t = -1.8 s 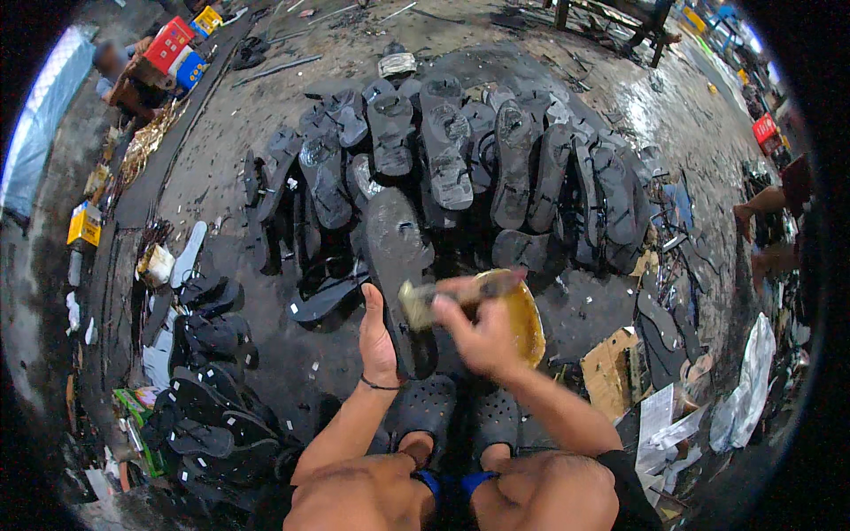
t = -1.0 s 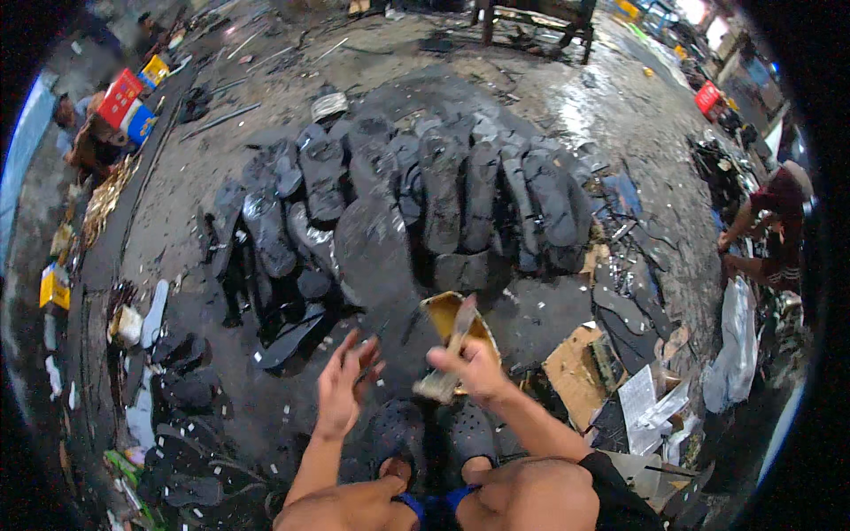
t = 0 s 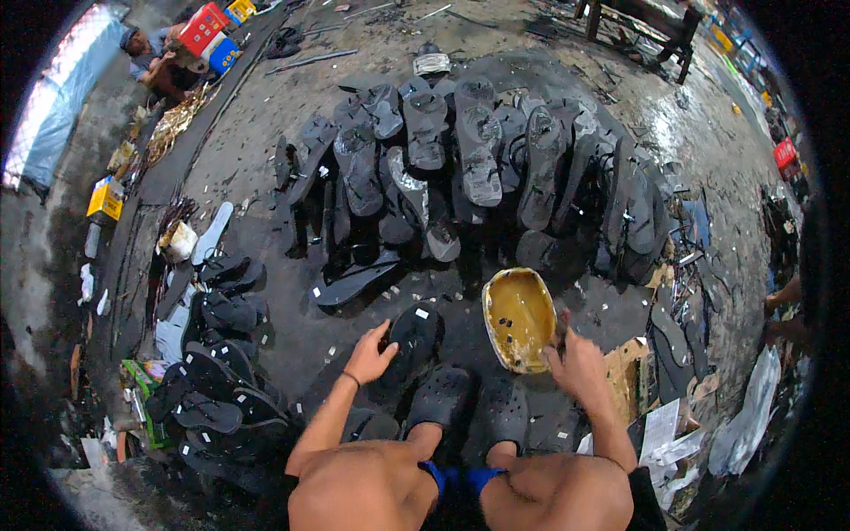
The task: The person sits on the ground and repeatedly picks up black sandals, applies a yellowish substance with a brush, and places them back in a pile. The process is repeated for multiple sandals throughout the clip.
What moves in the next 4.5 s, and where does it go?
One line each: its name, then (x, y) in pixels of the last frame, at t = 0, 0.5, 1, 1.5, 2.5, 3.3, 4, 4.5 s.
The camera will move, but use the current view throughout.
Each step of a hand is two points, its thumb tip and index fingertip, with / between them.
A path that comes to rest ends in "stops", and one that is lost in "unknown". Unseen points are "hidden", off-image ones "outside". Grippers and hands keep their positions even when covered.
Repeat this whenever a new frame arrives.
wooden-handled brush: (560, 335) (557, 327) (475, 317) (470, 328) (478, 305) (589, 306) (564, 388) (485, 283)
black sandal: (405, 348) (423, 328) (442, 337) (432, 327) (416, 265) (288, 261) stops
left hand: (391, 344)/(386, 318) (448, 334)/(429, 303) (411, 308)/(439, 301) (396, 306)/(429, 307) (375, 267)/(432, 264) (289, 300)/(262, 275) (428, 408)/(424, 371) (412, 300)/(438, 294)
right hand: (554, 343)/(564, 335) (538, 337)/(543, 325) (465, 317)/(468, 301) (481, 316)/(478, 308) (466, 310)/(470, 299) (555, 311)/(562, 299) (551, 391)/(563, 384) (474, 291)/(482, 273)

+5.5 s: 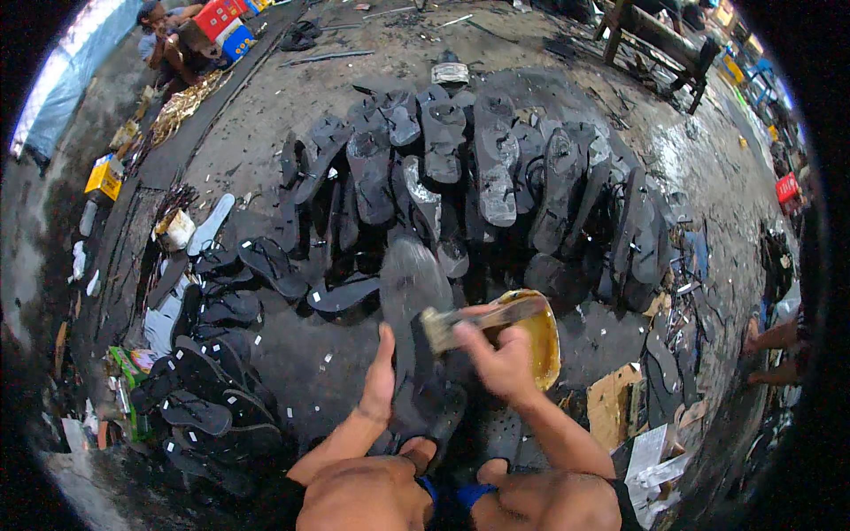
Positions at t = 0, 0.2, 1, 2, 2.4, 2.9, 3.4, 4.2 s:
wooden-handled brush: (478, 320) (504, 296) (484, 318) (554, 395) (546, 382) (527, 336) (499, 304) (452, 346)
black sandal: (417, 325) (395, 284) (340, 236) (258, 202) stops
black sandal: hidden hidden hidden (389, 379) (399, 327) (416, 339) (437, 359) (413, 264)
left hand: (376, 327)/(425, 327) (362, 288)/(412, 280) (310, 235)/(339, 219) (381, 439)/(395, 409) (418, 367)/(403, 335) (402, 303)/(409, 292) (391, 324)/(424, 315) (380, 292)/(428, 291)
right hand: (457, 336)/(459, 320) (462, 315)/(467, 306) (458, 334)/(462, 319) (543, 404)/(550, 397) (525, 389)/(529, 382) (499, 342)/(507, 326) (455, 333)/(463, 313) (446, 342)/(451, 329)

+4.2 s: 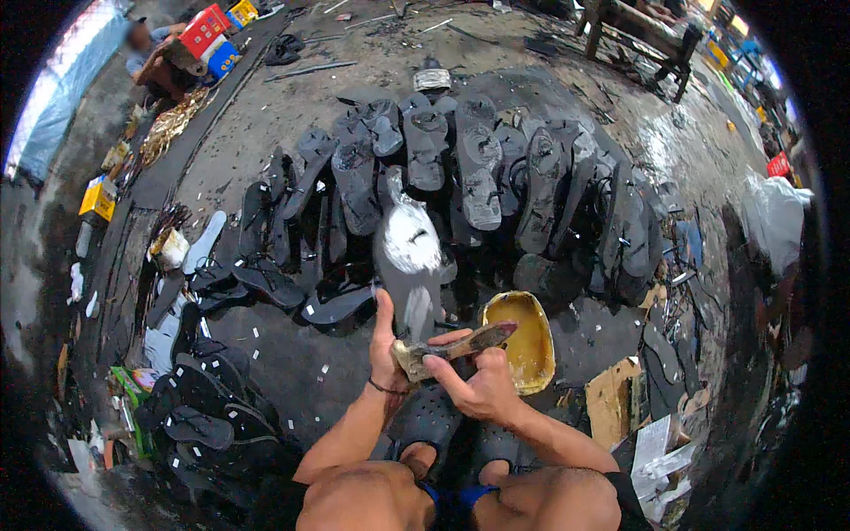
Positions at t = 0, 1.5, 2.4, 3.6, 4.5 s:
wooden-handled brush: (452, 350) (549, 340) (598, 356) (569, 349) (558, 397)
black sandal: (268, 284) (268, 284) (268, 284) (268, 284) (417, 382)
black sandal: (409, 272) (327, 177) stops
black sandal: hidden (221, 293) (186, 257) (367, 411) (367, 411)
black sandal: hidden hidden hidden (237, 270) (255, 235)
left hand: (380, 300)/(426, 298) (294, 271)/(293, 262) (192, 278)/(181, 261) (221, 316)/(228, 313) (450, 382)/(429, 353)
right hand: (445, 347)/(449, 334) (544, 342)/(546, 334) (589, 354)/(591, 348) (559, 351)/(563, 342) (544, 406)/(556, 388)

